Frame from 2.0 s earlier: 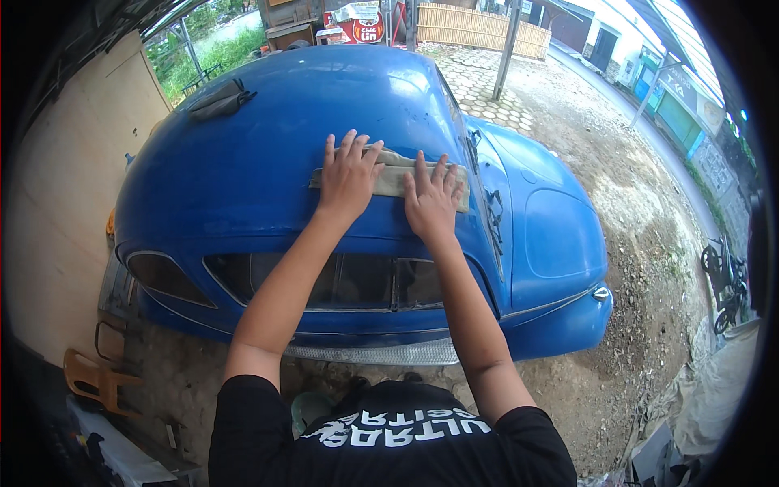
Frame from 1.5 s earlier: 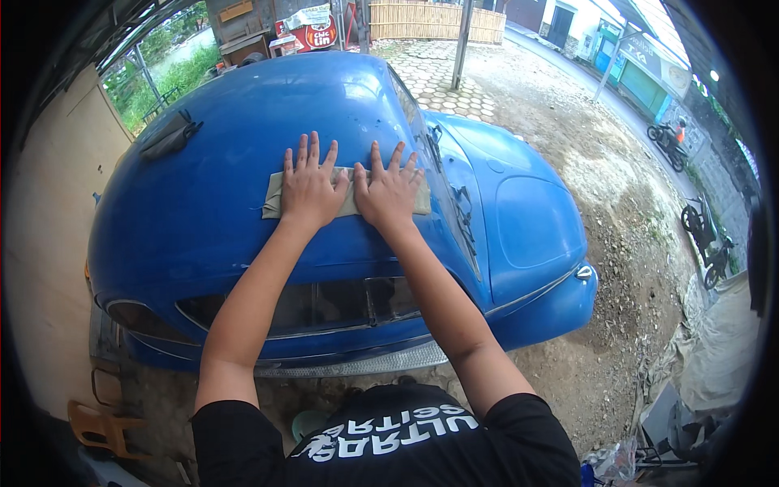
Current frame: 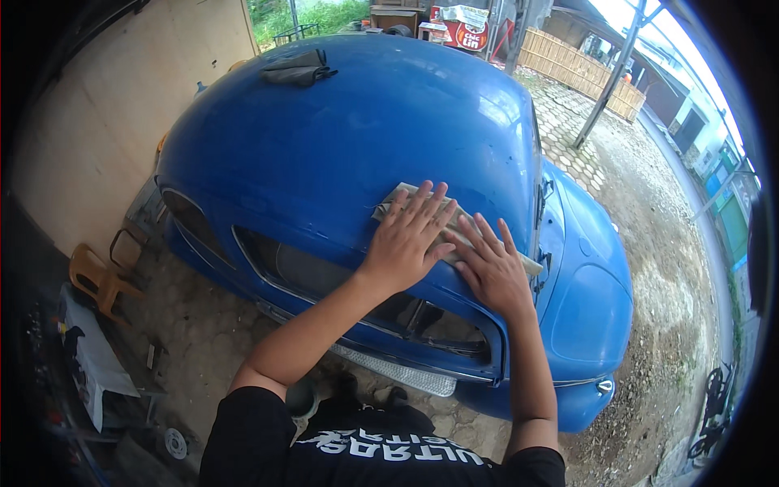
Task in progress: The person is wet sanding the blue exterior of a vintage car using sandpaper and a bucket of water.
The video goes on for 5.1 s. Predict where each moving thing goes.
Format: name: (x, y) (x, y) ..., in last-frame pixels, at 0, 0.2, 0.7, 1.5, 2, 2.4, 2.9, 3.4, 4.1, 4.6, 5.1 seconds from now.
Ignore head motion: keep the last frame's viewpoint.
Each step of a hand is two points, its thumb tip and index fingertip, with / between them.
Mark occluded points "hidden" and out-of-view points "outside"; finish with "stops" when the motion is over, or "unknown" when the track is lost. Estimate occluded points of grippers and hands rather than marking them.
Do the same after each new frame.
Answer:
folded grey-beige sanding sheet: (453, 228) (456, 222) (391, 202) (281, 188) (392, 245) (453, 277) (458, 274) (422, 214) (396, 112) (377, 215) (397, 216)
left hand: (448, 244)/(449, 198) (448, 237)/(458, 203) (368, 211)/(379, 179) (244, 179)/(254, 156) (366, 246)/(379, 215) (450, 289)/(463, 258) (456, 285)/(459, 249) (381, 193)/(374, 158) (374, 94)/(384, 87) (377, 227)/(377, 175) (388, 194)/(391, 159)
right hand: (458, 265)/(450, 232) (466, 264)/(453, 236) (397, 237)/(377, 209) (244, 221)/(248, 187) (390, 286)/(378, 252) (459, 327)/(453, 290) (461, 321)/(457, 286) (397, 241)/(389, 202) (378, 110)/(377, 95) (372, 236)/(370, 203) (413, 243)/(388, 216)

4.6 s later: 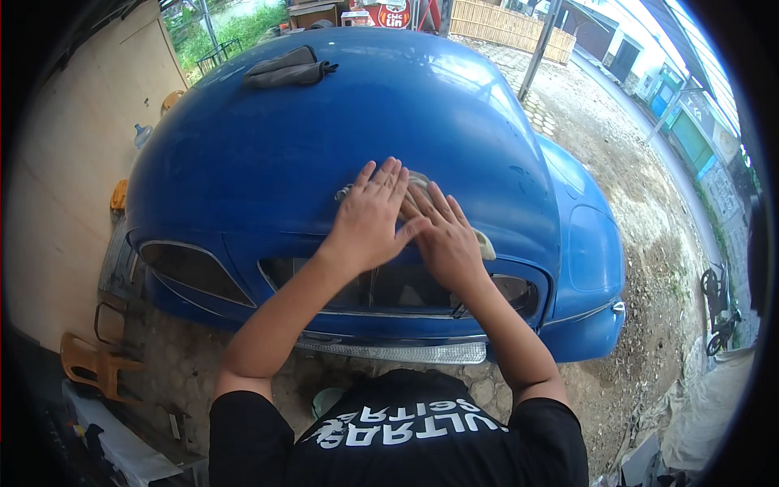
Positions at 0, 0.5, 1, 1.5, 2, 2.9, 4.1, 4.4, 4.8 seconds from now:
folded grey-beige sanding sheet: (416, 208) (434, 204) (427, 154) (449, 103) (479, 165) (465, 223) (369, 164) (369, 162) (354, 163)
left hand: (424, 219)/(403, 169) (421, 185)/(413, 150) (424, 131)/(417, 104) (439, 87)/(431, 74) (471, 148)/(466, 122) (445, 208)/(441, 195) (349, 145)/(324, 117) (340, 148)/(313, 117) (351, 145)/(336, 112)
right hand: (416, 230)/(406, 198) (452, 226)/(424, 207) (439, 157)/(427, 145) (464, 104)/(452, 97) (496, 170)/(484, 160) (500, 239)/(511, 224) (381, 162)/(405, 128) (377, 168)/(390, 125) (377, 179)/(364, 140)

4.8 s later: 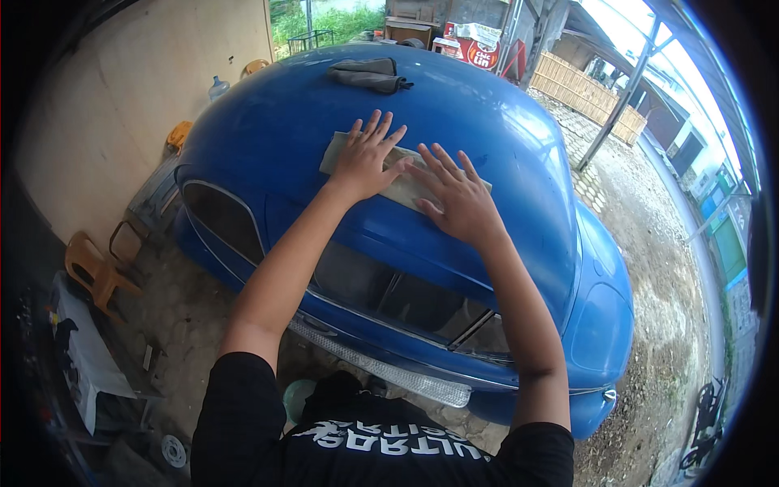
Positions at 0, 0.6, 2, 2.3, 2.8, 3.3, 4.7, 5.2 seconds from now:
folded grey-beige sanding sheet: (405, 175) (406, 177) (430, 191) (387, 161) (306, 130) (343, 140) (346, 143) (350, 141)
left hand: (407, 159)/(403, 126) (410, 165)/(402, 132) (398, 204)/(432, 192) (356, 180)/(383, 159) (274, 149)/(290, 130) (310, 183)/(334, 137) (317, 132)/(317, 124) (309, 151)/(312, 144)
right hand: (420, 195)/(420, 158) (423, 185)/(458, 161) (472, 177)/(519, 196) (410, 137)/(467, 140) (306, 116)/(350, 94) (355, 135)/(409, 123) (383, 152)/(392, 140) (375, 168)/(391, 145)

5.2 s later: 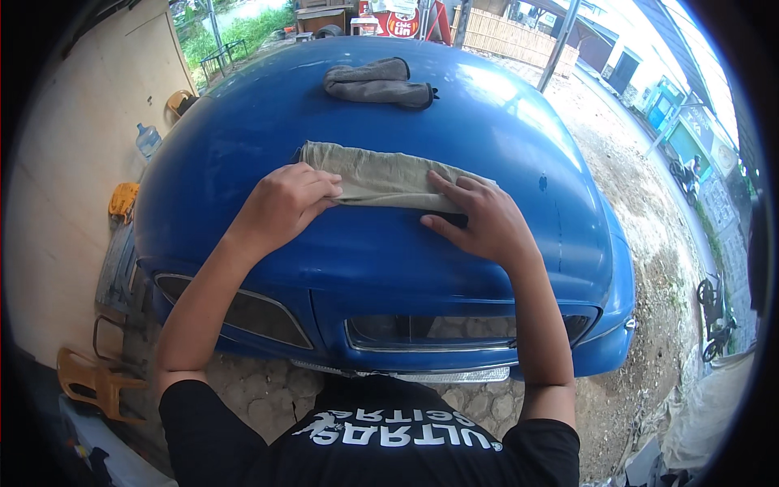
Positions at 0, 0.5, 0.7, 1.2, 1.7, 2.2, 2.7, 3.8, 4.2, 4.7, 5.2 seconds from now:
folded grey-beige sanding sheet: (387, 179) (399, 194) (394, 191) (324, 206) (254, 198) (252, 176) (343, 161) (254, 143) (312, 135) (252, 109) (251, 247)
left hand: (330, 201)/(333, 192) (384, 168)/(368, 131) (389, 174)/(369, 142) (306, 185)/(282, 188) (234, 174)/(218, 172) (237, 155)/(220, 155) (319, 137)/(297, 132) (234, 133)/(219, 140) (288, 118)/(270, 119) (232, 107)/(218, 114) (233, 239)/(212, 241)
right hand: (433, 209)/(436, 173) (437, 191)/(452, 151) (436, 188)/(455, 154) (363, 171)/(387, 175) (277, 177)/(298, 169) (277, 151)/(294, 145) (369, 145)/(394, 146) (277, 128)/(291, 115) (337, 123)/(359, 114) (262, 99)/(277, 87) (284, 225)/(289, 209)

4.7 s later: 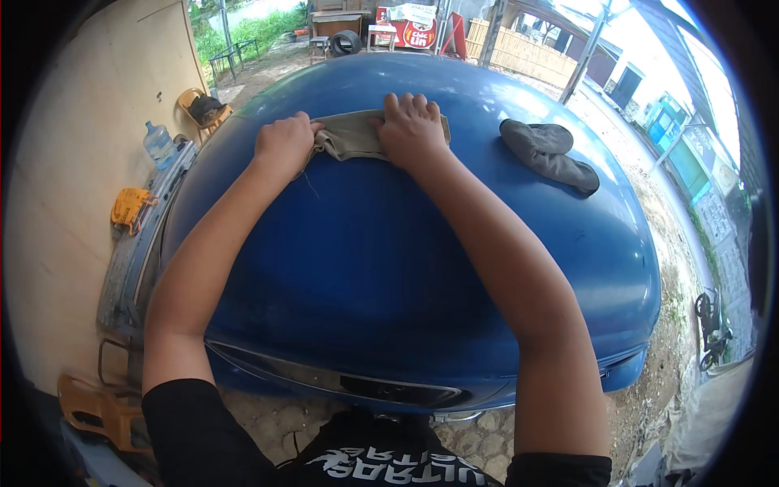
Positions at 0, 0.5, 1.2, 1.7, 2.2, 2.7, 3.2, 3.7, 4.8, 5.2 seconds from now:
folded grey-beige sanding sheet: (357, 134) (405, 329) (333, 318) (261, 321) (399, 344) (486, 354) (482, 359) (287, 337) (220, 314) (238, 310)
left hand: (324, 126)/(301, 131) (363, 313)/(335, 318) (302, 297)/(281, 289) (226, 301)/(217, 296) (339, 323)/(332, 320) (443, 340)/(430, 334) (455, 337)/(436, 335) (262, 314)/(247, 306) (215, 297)/(210, 297) (223, 301)/(222, 304)
right hand: (376, 125)/(395, 113) (448, 303)/(462, 288) (390, 309)/(395, 298) (299, 326)/(290, 317) (450, 345)/(456, 330) (533, 352)/(543, 333) (551, 342)/(543, 346) (321, 309)/(337, 341) (234, 298)/(235, 307) (256, 271)/(265, 297)

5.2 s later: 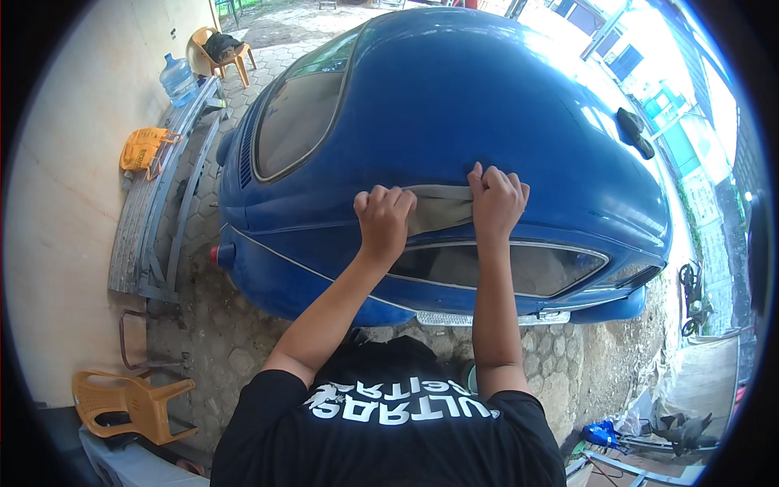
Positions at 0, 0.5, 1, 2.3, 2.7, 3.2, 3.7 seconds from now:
folded grey-beige sanding sheet: (439, 207) (440, 197) (448, 193) (354, 157) (344, 196) (332, 200) (323, 204)
left hand: (405, 201)/(408, 203) (418, 188)/(413, 177) (433, 178)/(432, 172) (344, 161)/(341, 155) (327, 206)/(326, 202) (321, 198)/(320, 191) (315, 201)/(312, 194)
right hand: (476, 166)/(487, 190) (458, 143)/(476, 151) (465, 164)/(477, 164) (351, 124)/(361, 120) (333, 171)/(340, 160) (332, 171)/(343, 168) (327, 180)/(337, 180)

